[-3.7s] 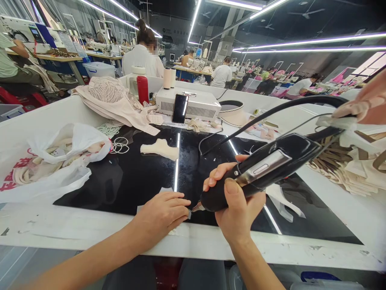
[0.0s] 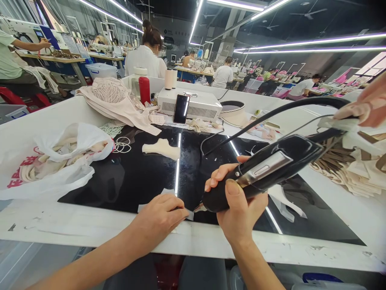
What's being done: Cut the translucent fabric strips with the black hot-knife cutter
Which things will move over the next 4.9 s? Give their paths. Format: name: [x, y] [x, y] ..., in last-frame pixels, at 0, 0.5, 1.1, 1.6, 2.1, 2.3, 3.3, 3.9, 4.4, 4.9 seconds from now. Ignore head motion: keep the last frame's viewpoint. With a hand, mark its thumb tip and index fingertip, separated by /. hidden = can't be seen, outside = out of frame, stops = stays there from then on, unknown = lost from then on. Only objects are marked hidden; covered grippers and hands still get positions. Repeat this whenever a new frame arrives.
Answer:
black hot-knife cutter: [267, 170] [264, 172] [265, 175] [247, 154] [192, 149] [187, 150] [182, 154] [183, 157] [214, 144] [214, 145]
translucent fabric strip: [167, 193] [167, 193] [167, 193] [169, 196] [163, 201] [162, 201] [157, 203] [155, 205] [167, 198] [171, 198]
left hand: [184, 214]/[189, 216] [181, 214]/[189, 216] [183, 214]/[190, 213] [158, 206]/[163, 194] [146, 206]/[147, 203] [147, 206]/[147, 205] [139, 201]/[146, 199] [140, 202]/[147, 201] [148, 203]/[155, 202] [160, 211]/[173, 191]
right hand: [225, 176]/[239, 161] [224, 178]/[238, 163] [222, 181]/[236, 166] [208, 166]/[223, 150] [163, 161]/[178, 144] [158, 163]/[173, 146] [154, 164]/[167, 148] [155, 170]/[167, 154] [182, 157]/[202, 137] [185, 155]/[200, 141]

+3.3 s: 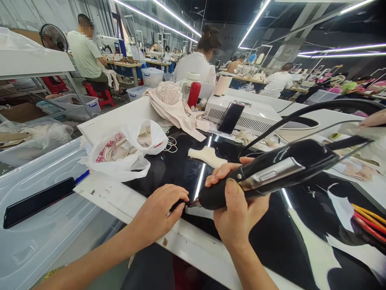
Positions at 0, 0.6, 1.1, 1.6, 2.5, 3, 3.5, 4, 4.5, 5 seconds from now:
black hot-knife cutter: [269, 175] [275, 180] [336, 177] [325, 177] [307, 174] [306, 178] [304, 184] [304, 184] [348, 187] [322, 177]
translucent fabric strip: [199, 211] [198, 213] [212, 210] [215, 212] [219, 211] [219, 213] [215, 216] [214, 215] [212, 204] [209, 203]
left hand: [181, 203]/[188, 203] [182, 204]/[189, 206] [191, 209]/[198, 211] [201, 221]/[218, 205] [203, 228]/[218, 203] [204, 231]/[219, 204] [203, 231]/[220, 202] [203, 231]/[219, 204] [197, 195]/[196, 197] [213, 224]/[223, 201]
right hand: [225, 176]/[242, 162] [227, 183]/[244, 169] [274, 181]/[299, 161] [269, 176]/[289, 163] [258, 172]/[278, 161] [258, 179]/[276, 165] [254, 185]/[268, 168] [255, 184]/[270, 168] [293, 182]/[311, 171] [271, 174]/[295, 163]

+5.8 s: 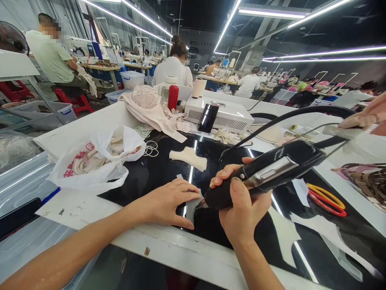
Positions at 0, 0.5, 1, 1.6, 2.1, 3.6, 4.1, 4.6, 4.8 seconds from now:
black hot-knife cutter: [267, 172] [273, 179] [270, 184] [303, 180] [281, 178] [271, 182] [279, 180] [303, 181] [297, 179]
translucent fabric strip: [190, 205] [191, 205] [191, 206] [199, 203] [199, 206] [197, 205] [199, 205] [206, 207] [206, 207]
left hand: [193, 231]/[204, 202] [193, 232]/[205, 200] [193, 232]/[205, 199] [192, 203]/[192, 207] [192, 215]/[198, 211] [190, 229]/[201, 216] [191, 230]/[199, 218] [195, 235]/[208, 220] [194, 234]/[208, 220]
right hand: [230, 175]/[246, 162] [233, 182]/[246, 167] [230, 186]/[243, 171] [260, 178]/[279, 169] [239, 181]/[257, 167] [231, 185]/[247, 170] [239, 182]/[257, 168] [262, 178]/[281, 167] [259, 178]/[278, 165]

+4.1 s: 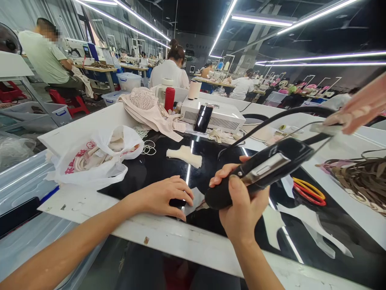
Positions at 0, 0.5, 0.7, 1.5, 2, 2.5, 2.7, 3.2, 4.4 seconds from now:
black hot-knife cutter: [261, 170] [284, 171] [279, 169] [291, 172] [301, 164] [339, 164] stops
translucent fabric strip: [195, 199] [200, 200] [201, 200] [201, 200] [195, 201] [192, 198] [188, 196] [187, 160] [187, 153]
left hand: [187, 221]/[194, 211] [191, 226]/[203, 212] [190, 225]/[203, 212] [191, 225]/[203, 212] [190, 195]/[195, 186] [191, 190]/[189, 192] [191, 186]/[189, 189] [185, 162]/[183, 155] [188, 159]/[187, 162]
right hand: [228, 173]/[243, 161] [247, 169]/[264, 160] [245, 169]/[261, 158] [254, 169]/[270, 163] [260, 167]/[273, 163] [219, 194]/[214, 183] [201, 190]/[196, 183] [196, 162]/[193, 164] [194, 203]/[190, 205]

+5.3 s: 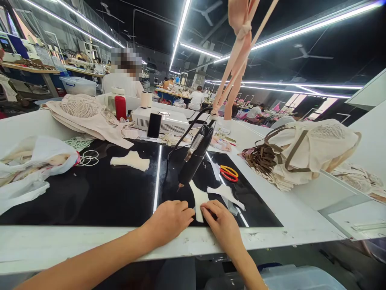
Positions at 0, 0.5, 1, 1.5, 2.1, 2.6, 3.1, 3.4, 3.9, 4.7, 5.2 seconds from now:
translucent fabric strip: [224, 192] [212, 193] [214, 188] [188, 218] [167, 220] [153, 217] [139, 216] [132, 219] [136, 225] [142, 201] [143, 200]
left hand: [190, 218]/[188, 219] [195, 225]/[195, 217] [195, 222]/[198, 215] [183, 193]/[189, 207] [167, 211]/[166, 212] [148, 206]/[145, 209] [140, 201]/[139, 203] [139, 205]/[138, 206] [144, 203]/[140, 210] [135, 203]/[139, 204] [134, 203]/[137, 203]
right hand: [203, 207]/[199, 210] [208, 187]/[207, 193] [221, 185]/[215, 185] [208, 214]/[199, 221] [182, 216]/[179, 213] [168, 218]/[166, 221] [154, 223]/[152, 225] [152, 223]/[149, 225] [150, 210]/[147, 215] [194, 198]/[190, 199] [226, 193]/[225, 191]

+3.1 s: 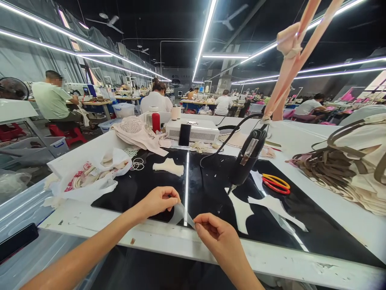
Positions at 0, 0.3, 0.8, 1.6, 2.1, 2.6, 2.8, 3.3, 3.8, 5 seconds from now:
translucent fabric strip: [182, 214] [177, 215] [182, 220] [182, 202] stops
translucent fabric strip: [282, 222] [282, 222] [282, 222] [282, 222] [285, 220] [287, 219] [287, 218] [290, 212] [203, 251] [192, 236]
left hand: [180, 202]/[179, 204] [180, 205]/[179, 206] [186, 203]/[182, 208] [175, 203]/[177, 205] [174, 203]/[176, 204] [174, 202]/[176, 204] [174, 202]/[176, 204] [175, 201]/[176, 201] [205, 249]/[210, 239] [189, 224]/[183, 228]
right hand: [195, 224]/[193, 226] [193, 223]/[190, 226] [190, 211]/[187, 216] [234, 206]/[229, 207] [274, 206]/[272, 203] [273, 212]/[282, 223] [281, 211]/[283, 219] [294, 209]/[287, 207] [203, 246]/[200, 253] [204, 237]/[204, 244]

